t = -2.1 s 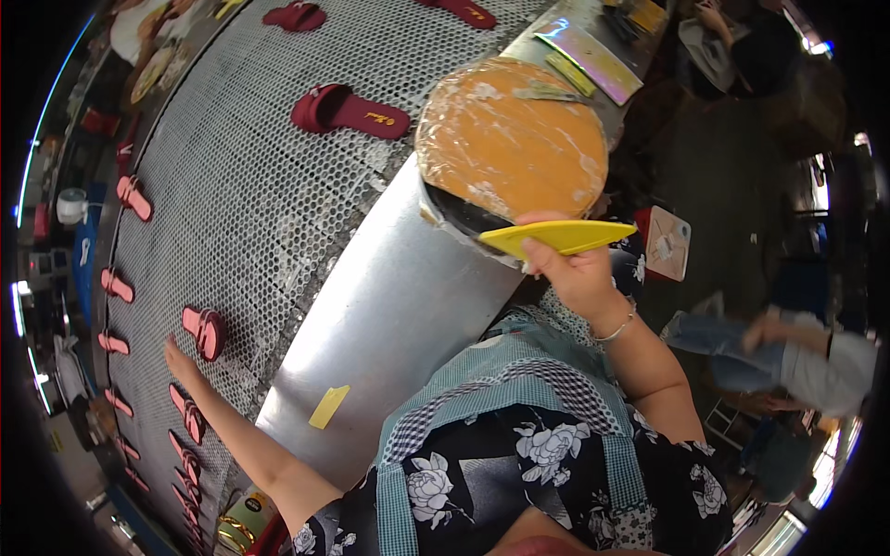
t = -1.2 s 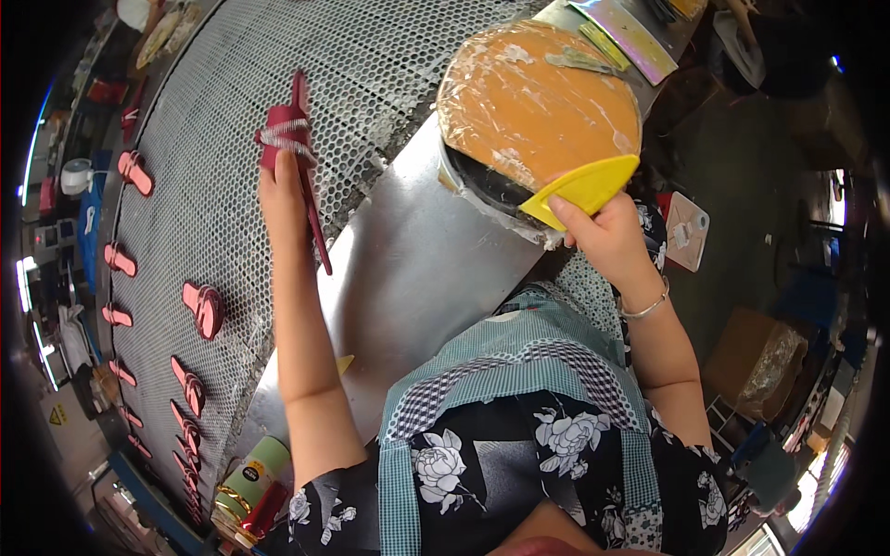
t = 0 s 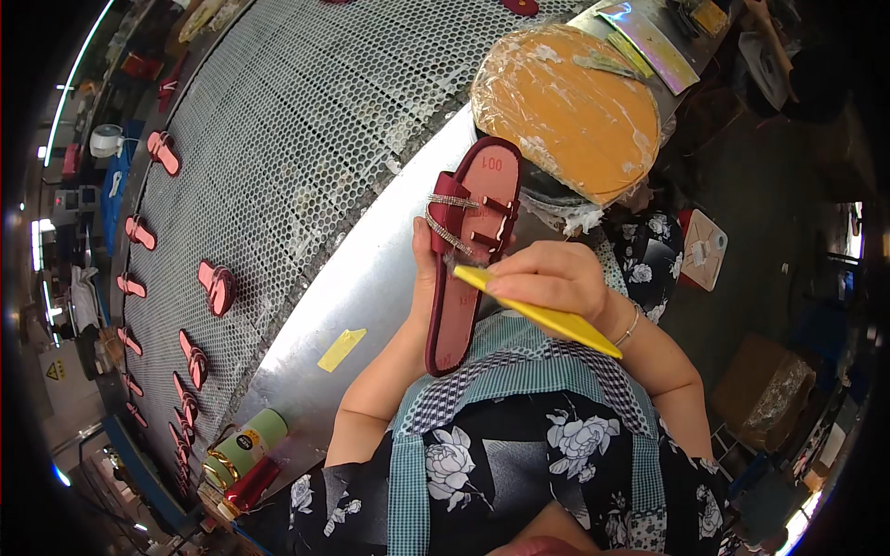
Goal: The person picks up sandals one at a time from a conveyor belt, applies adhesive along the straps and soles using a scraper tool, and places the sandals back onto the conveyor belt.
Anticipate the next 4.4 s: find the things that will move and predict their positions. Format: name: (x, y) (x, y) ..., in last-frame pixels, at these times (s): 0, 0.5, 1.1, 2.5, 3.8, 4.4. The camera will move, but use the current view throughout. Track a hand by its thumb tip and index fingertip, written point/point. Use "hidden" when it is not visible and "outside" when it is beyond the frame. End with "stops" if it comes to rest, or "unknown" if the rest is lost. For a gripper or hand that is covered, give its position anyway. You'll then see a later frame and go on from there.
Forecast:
yellow scraper tool: (540, 311) (577, 212) (546, 301) (596, 141) (614, 247) (628, 217)
maroon sandal: (470, 250) (483, 250) (487, 237) (352, 160) (541, 148) (559, 137)
left hand: (409, 215)/(479, 196) (421, 214)/(488, 201) (422, 197)/(503, 188) (283, 198)/(311, 173) (475, 159)/(506, 160) (485, 145)/(527, 150)
right hand: (509, 297)/(495, 279) (540, 214)/(537, 186) (520, 287)/(506, 263) (582, 160)/(585, 156) (571, 249)/(567, 228) (590, 213)/(588, 189)

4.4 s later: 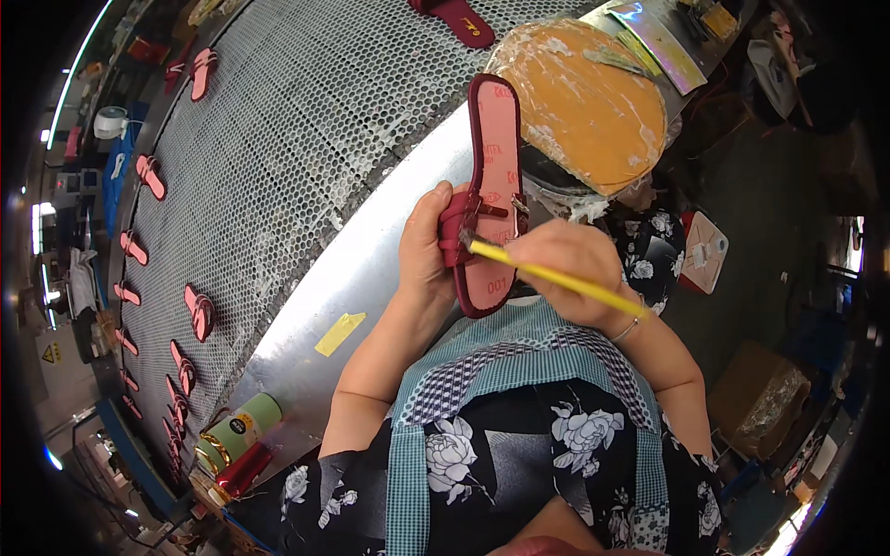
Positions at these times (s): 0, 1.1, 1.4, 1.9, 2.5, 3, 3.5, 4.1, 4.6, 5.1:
yellow scraper tool: (559, 278) (567, 235) (599, 209) (585, 177) (616, 149) (632, 178) (626, 164) (607, 244) (618, 235) (648, 130)
maroon sandal: (488, 197) (488, 199) (249, 227) (245, 201) stops
maroon sandal: (453, 18) (453, 18) (453, 18) (453, 18) (399, 29) (487, 96) (548, 187) (560, 167) (565, 158) (585, 144)
left hand: (435, 186)/(481, 186) (430, 183)/(468, 180) (224, 242)/(236, 232) (270, 120)/(277, 111) (396, 29)/(359, 17) (350, 167)/(407, 116) (463, 147)/(537, 147) (468, 136)/(537, 140) (470, 134)/(543, 136) (487, 126)/(538, 129)
right hand: (522, 269)/(515, 251) (533, 239)/(528, 216) (568, 213)/(563, 191) (580, 178)/(575, 165) (595, 161)/(589, 161) (607, 177)/(599, 161) (594, 169)/(587, 142) (573, 227)/(569, 204) (574, 232)/(566, 206) (619, 124)/(610, 102)

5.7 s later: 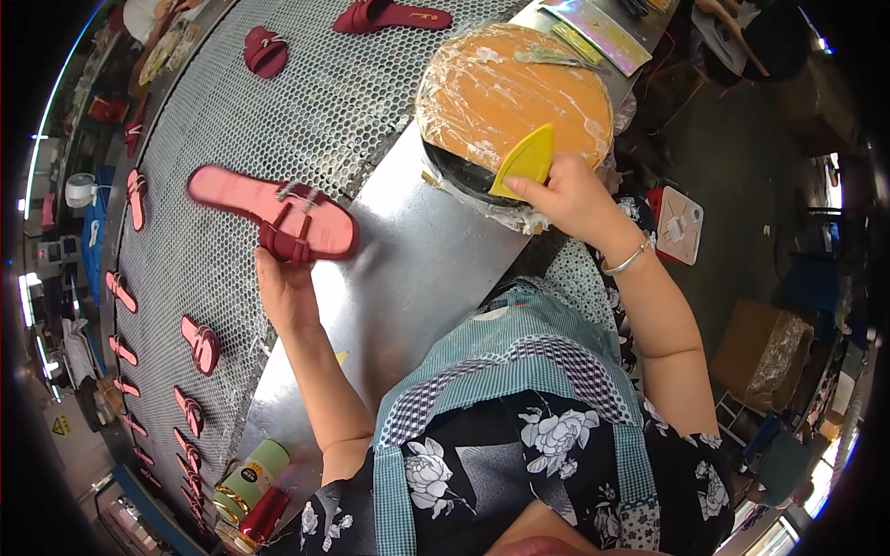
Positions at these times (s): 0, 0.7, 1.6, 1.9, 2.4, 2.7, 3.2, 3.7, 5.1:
yellow scraper tool: (526, 161) (561, 223) (564, 200) (562, 247) (565, 264) (560, 208) (580, 173) (591, 168) (614, 133)
maroon sandal: (274, 214) (435, 216) (477, 193) (478, 186) (481, 192) (483, 175) (234, 273) (230, 230) (230, 230)
maroon sandal: (394, 17) (394, 17) (394, 17) (394, 17) (394, 17) (394, 17) (394, 17) (394, 17) (525, 186)
left hand: (260, 247)/(278, 222) (387, 223)/(429, 201) (429, 204)/(466, 196) (421, 193)/(458, 184) (427, 191)/(458, 180) (425, 182)/(465, 175) (211, 296)/(222, 292) (394, 71)/(359, 55) (440, 154)/(507, 145)
right hand: (515, 186)/(521, 181) (527, 232)/(519, 201) (535, 209)/(518, 187) (522, 251)/(512, 233) (526, 270)/(514, 253) (527, 219)/(518, 199) (557, 180)/(546, 161) (573, 178)/(562, 164) (582, 140)/(572, 114)

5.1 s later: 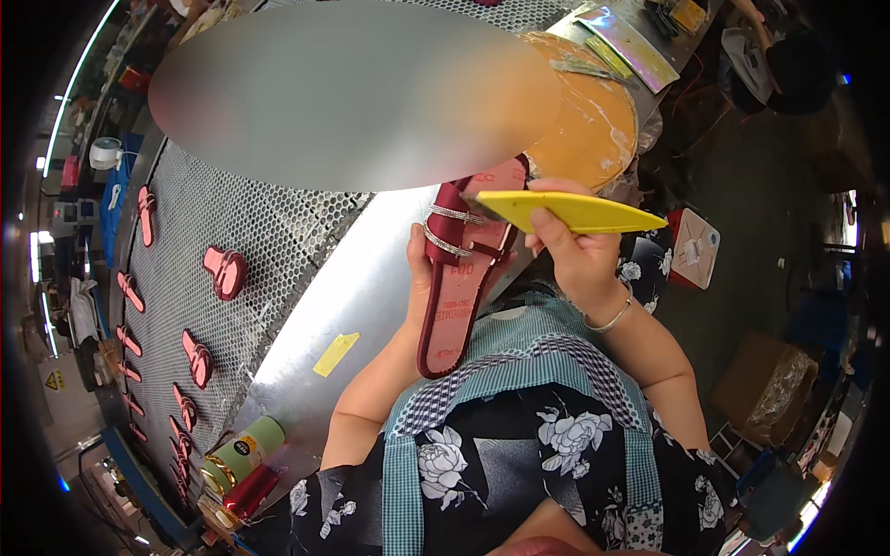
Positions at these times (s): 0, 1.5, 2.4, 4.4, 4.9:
yellow scraper tool: (570, 213) (577, 185) (615, 138) (599, 251) (615, 136)
maroon sandal: (467, 264) (490, 242) (419, 169) (529, 131) (552, 138)
left hand: (402, 219)/(475, 204) (432, 200)/(508, 196) (387, 179)/(419, 159) (465, 144)/(512, 150) (487, 143)/(522, 146)
right hand: (534, 219)/(528, 191) (544, 193)/(532, 174) (587, 137)/(579, 124) (567, 238)/(557, 216) (593, 137)/(579, 124)

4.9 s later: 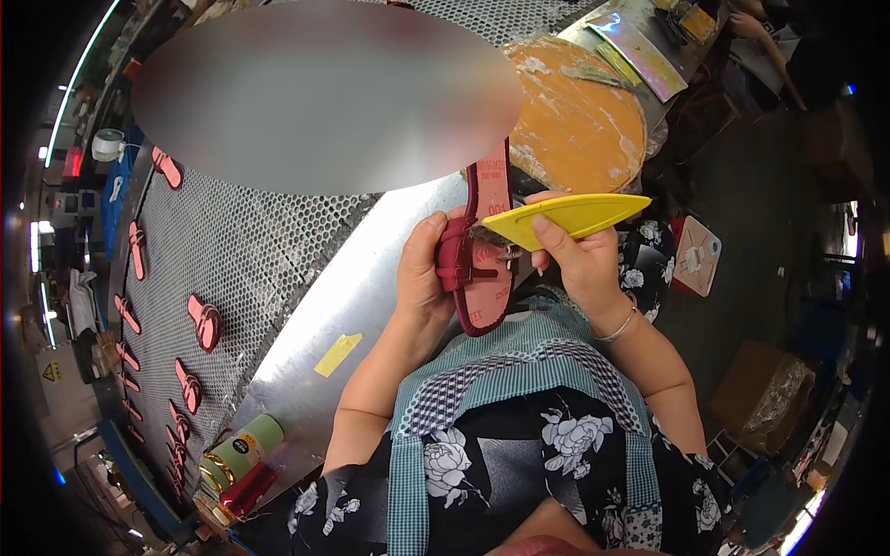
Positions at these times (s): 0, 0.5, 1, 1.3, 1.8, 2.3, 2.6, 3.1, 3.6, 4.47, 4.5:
yellow scraper tool: (565, 218) (585, 207) (566, 216) (608, 187) (614, 196) (602, 221) (620, 190) (605, 228) (605, 244) (591, 142) (593, 139)
maroon sandal: (481, 239) (258, 240) (254, 230) stops
maroon sandal: (420, 41) (420, 41) (420, 41) (403, 40) (377, 60) (522, 215) (544, 216) (552, 200) (565, 184) (379, 99) (386, 101)
left hand: (437, 216)/(477, 212) (237, 255)/(249, 247) (328, 108)/(321, 97) (401, 49)/(373, 35) (304, 98)/(314, 85) (436, 191)/(505, 183) (468, 189)/(529, 185) (466, 181)/(531, 178) (474, 173)/(535, 170) (325, 180)/(341, 171) (322, 179)/(338, 168)
right hand: (539, 222)/(527, 204) (563, 209)/(554, 197) (565, 221)/(560, 206) (586, 197)/(579, 186) (596, 203)/(587, 194) (573, 227)/(565, 195) (592, 185)/(585, 163) (568, 232)/(562, 212) (569, 238)/(567, 215) (589, 152)/(591, 148) (587, 153)/(589, 149)

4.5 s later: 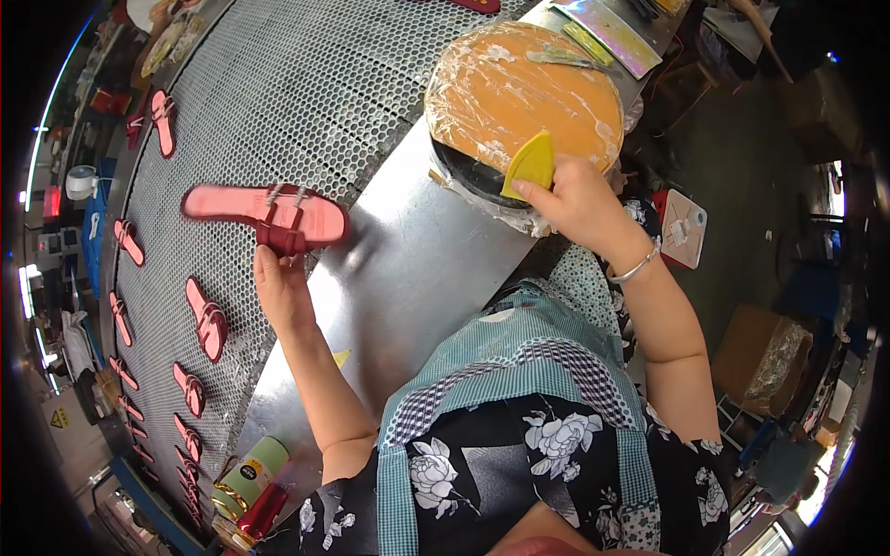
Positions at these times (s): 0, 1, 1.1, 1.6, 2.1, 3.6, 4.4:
yellow scraper tool: (530, 165) (573, 217) (568, 229) (570, 220) (572, 259) (601, 168) (575, 158)
maroon sandal: (267, 215) (477, 230) (478, 228) (483, 188) (492, 182) (239, 233) (244, 200)
maroon sandal: (470, 4) (470, 4) (470, 4) (470, 4) (470, 4) hidden (410, 18)
left hand: (261, 245)/(276, 229) (428, 208)/(464, 197) (429, 205)/(462, 196) (431, 190)/(465, 176) (434, 185)/(467, 170) (216, 257)/(230, 258) (414, 18)/(379, 7)
right hand: (522, 185)/(527, 176) (535, 220)/(526, 195) (530, 230)/(524, 205) (531, 248)/(516, 229) (537, 245)/(529, 220) (576, 176)/(567, 156) (571, 157)/(562, 140)

